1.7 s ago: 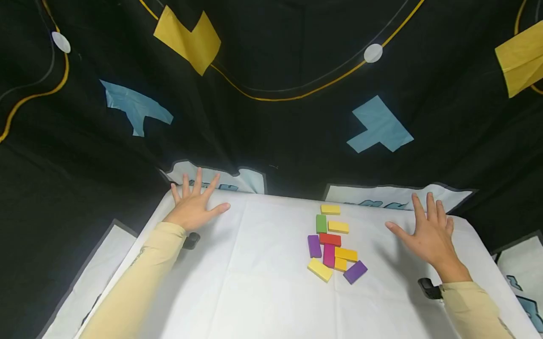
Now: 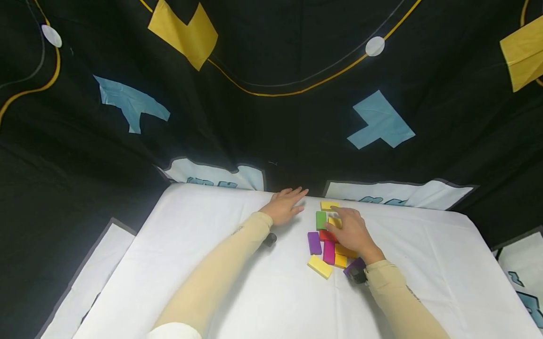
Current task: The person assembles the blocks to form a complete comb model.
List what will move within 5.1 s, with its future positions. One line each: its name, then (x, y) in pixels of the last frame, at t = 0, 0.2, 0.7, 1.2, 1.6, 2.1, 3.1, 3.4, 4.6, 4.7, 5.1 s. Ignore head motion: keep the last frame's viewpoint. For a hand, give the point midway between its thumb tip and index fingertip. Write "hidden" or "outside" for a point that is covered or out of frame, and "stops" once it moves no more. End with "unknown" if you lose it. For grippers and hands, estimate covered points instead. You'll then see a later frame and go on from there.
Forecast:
light yellow rectangular block: (330, 205) (330, 205) (330, 205) (330, 205) (318, 205) (312, 206) (296, 210) (287, 213) (283, 218) stops
green rectangular block: (322, 220) (322, 220) (322, 220) (322, 220) (322, 220) (321, 220) (321, 219) (321, 219) (312, 209) (310, 208) (301, 203)
left hand: (299, 199) (306, 200) (315, 207) (312, 209) (301, 210) (305, 205) (289, 212) (282, 215) (278, 218) stops
right hand: (321, 216) (318, 218) (315, 221) (315, 222) (315, 223) (315, 220) (312, 220) (313, 220) (305, 209) (303, 208) (295, 203)

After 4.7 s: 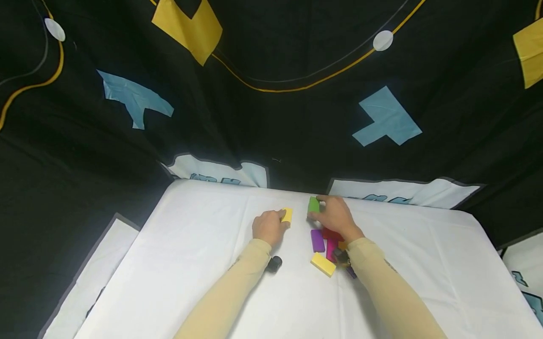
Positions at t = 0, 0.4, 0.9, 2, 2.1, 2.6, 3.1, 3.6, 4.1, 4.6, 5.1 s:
green rectangular block: (314, 205) (305, 201) (295, 199) (290, 197) stops
left hand: (281, 216) (281, 216) (281, 217) (281, 216) (281, 217) (281, 216) (282, 216) (282, 216) (282, 216) (278, 210) (280, 202)
right hand: (306, 205) (298, 201) (288, 199) (283, 196) (284, 196) (282, 198) (284, 197) (284, 198) (285, 198) (297, 195) (311, 215)

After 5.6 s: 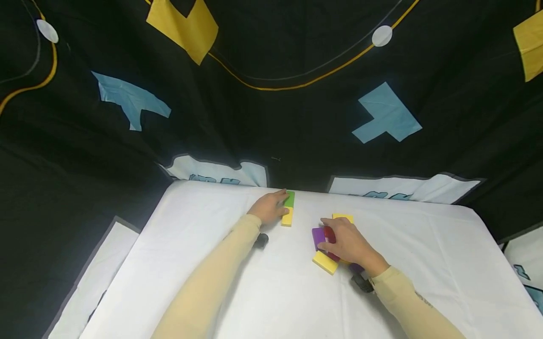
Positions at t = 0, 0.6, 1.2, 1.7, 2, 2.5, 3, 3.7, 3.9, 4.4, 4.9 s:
purple rectangular block: (319, 238) (319, 238) (319, 236) (317, 234) (314, 232) (305, 230) (296, 230) (288, 233) stops
right hand: (313, 232) (312, 237) (310, 235) (307, 234) (304, 231) (295, 230) (286, 231) (278, 233) stops

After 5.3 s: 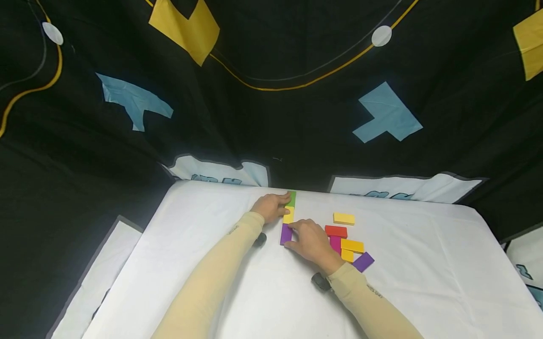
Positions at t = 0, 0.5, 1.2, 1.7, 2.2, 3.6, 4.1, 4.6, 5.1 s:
small orange-yellow square block: (347, 255) (347, 255) (347, 255) (347, 255) (347, 255) (346, 255) (346, 256) (348, 253) (336, 248)
right hand: (281, 234) (282, 230) (320, 225) (333, 242) (338, 255) (337, 257) (337, 256) (339, 254) (326, 249)

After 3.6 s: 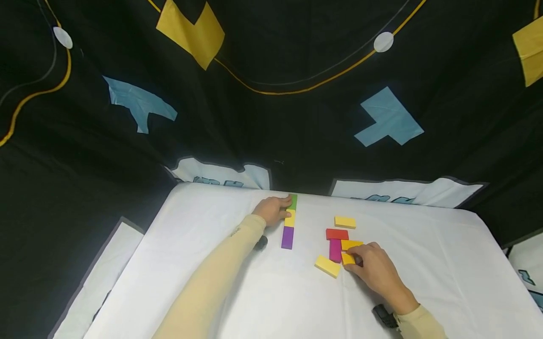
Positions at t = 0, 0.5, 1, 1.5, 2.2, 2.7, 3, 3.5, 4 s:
small orange-yellow square block: (348, 258) (348, 259) (349, 256) (337, 251) (316, 248) (304, 249) (297, 253) (290, 256) (286, 257)
right hand: (339, 260) (338, 259) (340, 257) (328, 252) (308, 248) (296, 249) (289, 252) (282, 254) (279, 255)

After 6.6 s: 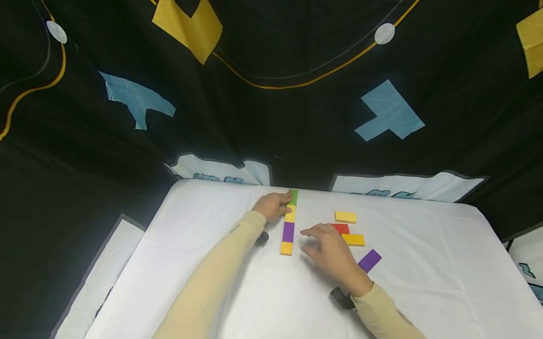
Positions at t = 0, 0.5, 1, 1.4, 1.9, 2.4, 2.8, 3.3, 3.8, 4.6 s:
light yellow rectangular block: (332, 262) (332, 262) (332, 262) (332, 262) (328, 262) (322, 261) (321, 261) (312, 260) (300, 261) (288, 268)
right hand: (295, 241) (320, 241) (326, 254) (324, 261) (318, 261) (308, 261) (308, 260) (299, 258) (288, 260) (276, 266)

